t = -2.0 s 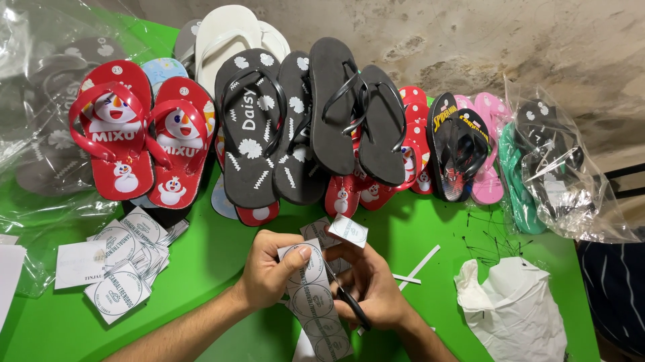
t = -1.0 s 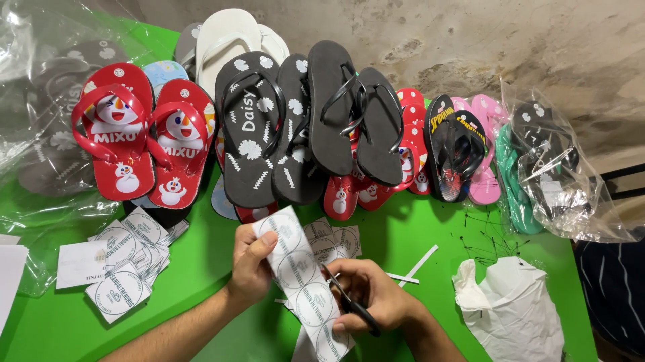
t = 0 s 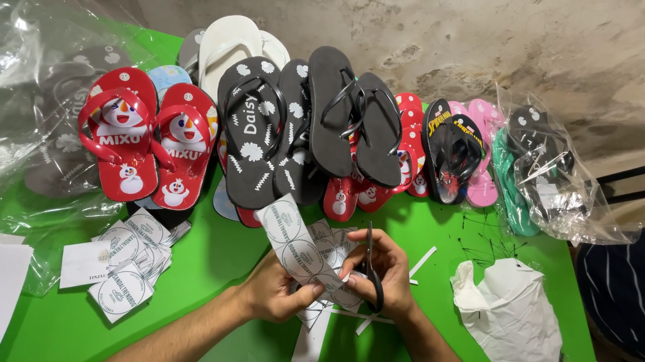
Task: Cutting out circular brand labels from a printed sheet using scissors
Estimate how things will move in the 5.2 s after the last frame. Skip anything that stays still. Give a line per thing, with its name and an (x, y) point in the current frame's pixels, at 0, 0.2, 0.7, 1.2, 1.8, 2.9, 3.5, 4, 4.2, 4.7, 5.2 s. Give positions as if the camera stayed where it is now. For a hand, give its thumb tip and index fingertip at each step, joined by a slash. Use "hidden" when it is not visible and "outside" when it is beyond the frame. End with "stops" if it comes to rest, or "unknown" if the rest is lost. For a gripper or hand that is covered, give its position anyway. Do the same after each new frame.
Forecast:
black-handled scissors: (371, 269) (372, 264) (376, 260) (362, 278) (342, 289) stops
strip of printed circular labels: (302, 253) (289, 253) (295, 255) (279, 247) (290, 248) (293, 256) stops
left hand: (320, 285)/(317, 287) (313, 271)/(321, 272) (324, 270)/(336, 260) (312, 245)/(300, 275) (324, 250)/(323, 275) (326, 258)/(343, 246) (326, 259)/(345, 251) (326, 257)/(344, 259) (326, 258)/(340, 255) (327, 258)/(345, 257) (326, 256)/(337, 270)
right hand: (343, 277)/(349, 238) (347, 271)/(353, 234) (352, 263)/(360, 226) (345, 285)/(344, 249) (321, 304)/(333, 264) (324, 300)/(332, 260) (327, 301)/(333, 260) (325, 301)/(332, 264) (323, 300)/(334, 263) stops

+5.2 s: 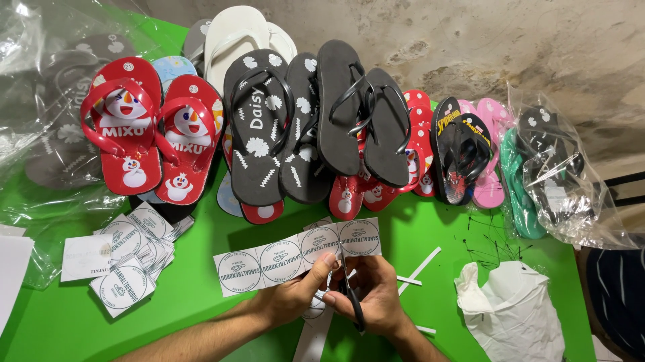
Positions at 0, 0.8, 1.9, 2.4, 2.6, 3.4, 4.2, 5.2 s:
left hand: (332, 256)/(343, 271) (333, 259)/(344, 278) (333, 259)/(345, 281) (333, 259)/(343, 284) (333, 259)/(340, 285) (336, 262)/(356, 269) (335, 262)/(356, 275) (332, 259)/(330, 296)

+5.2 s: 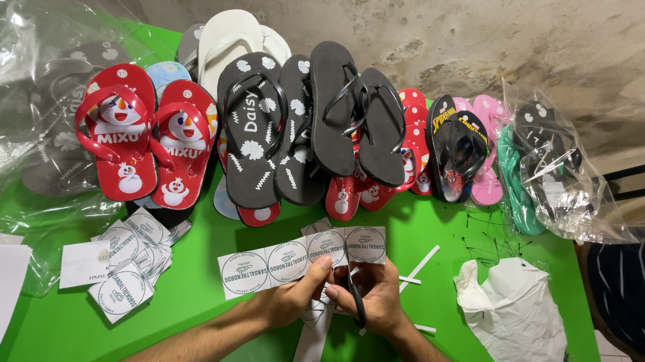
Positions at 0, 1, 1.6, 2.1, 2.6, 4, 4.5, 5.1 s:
left hand: (329, 260)/(328, 297) (330, 260)/(322, 294) (332, 263)/(356, 259) (332, 263)/(354, 253) (331, 263)/(351, 259) (332, 265)/(356, 257) (331, 265)/(351, 245) (331, 264)/(349, 242)
right hand: (329, 288)/(341, 259) (327, 286)/(339, 255) (330, 289)/(339, 250) (329, 289)/(341, 248) (329, 289)/(342, 250) (329, 287)/(344, 238) stops

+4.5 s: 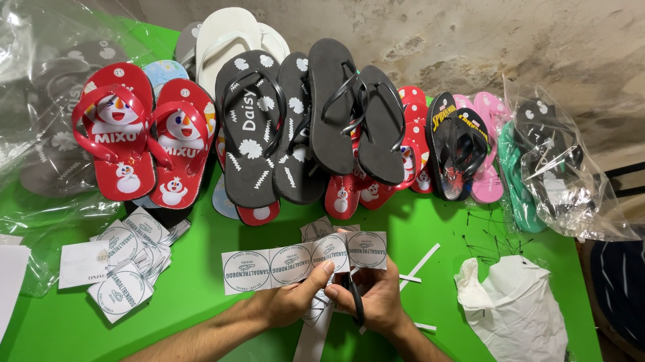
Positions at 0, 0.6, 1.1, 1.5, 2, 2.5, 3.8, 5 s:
black-handled scissors: (352, 286) (352, 286) (351, 286) (346, 286) (346, 305) (356, 295) (369, 261) (342, 290)
strip of printed circular labels: (306, 260) (306, 261) (287, 264) (271, 266) (264, 261) (270, 257) (296, 251) (311, 251)
single printed paper label: hidden hidden (365, 254) (351, 245) (328, 270) (328, 270) (328, 270) hidden
left hand: (330, 265)/(350, 244) (330, 264)/(348, 241) (330, 264)/(348, 259) (318, 261)/(336, 273) (312, 252)/(309, 277) (316, 251)/(315, 277) (318, 257)/(343, 248) (327, 258)/(327, 278)
right hand: (330, 289)/(343, 236) (328, 289)/(342, 235) (325, 287)/(339, 235) (327, 294)/(328, 261) (336, 331)/(323, 297) (351, 318)/(325, 237) (347, 263)/(360, 214) (324, 308)/(330, 268)

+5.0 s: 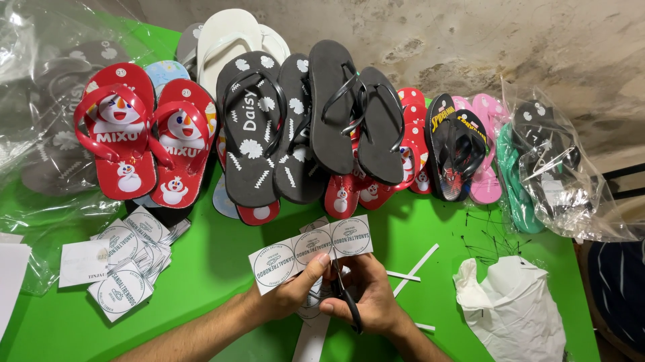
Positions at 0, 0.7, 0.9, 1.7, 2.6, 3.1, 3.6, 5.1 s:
right hand: (324, 307)/(330, 267) (328, 308)/(330, 265) (326, 306)/(329, 265) (323, 303)/(333, 271) (322, 302)/(337, 281) (324, 300)/(330, 266) (322, 298)/(328, 265) (328, 296)/(333, 261)

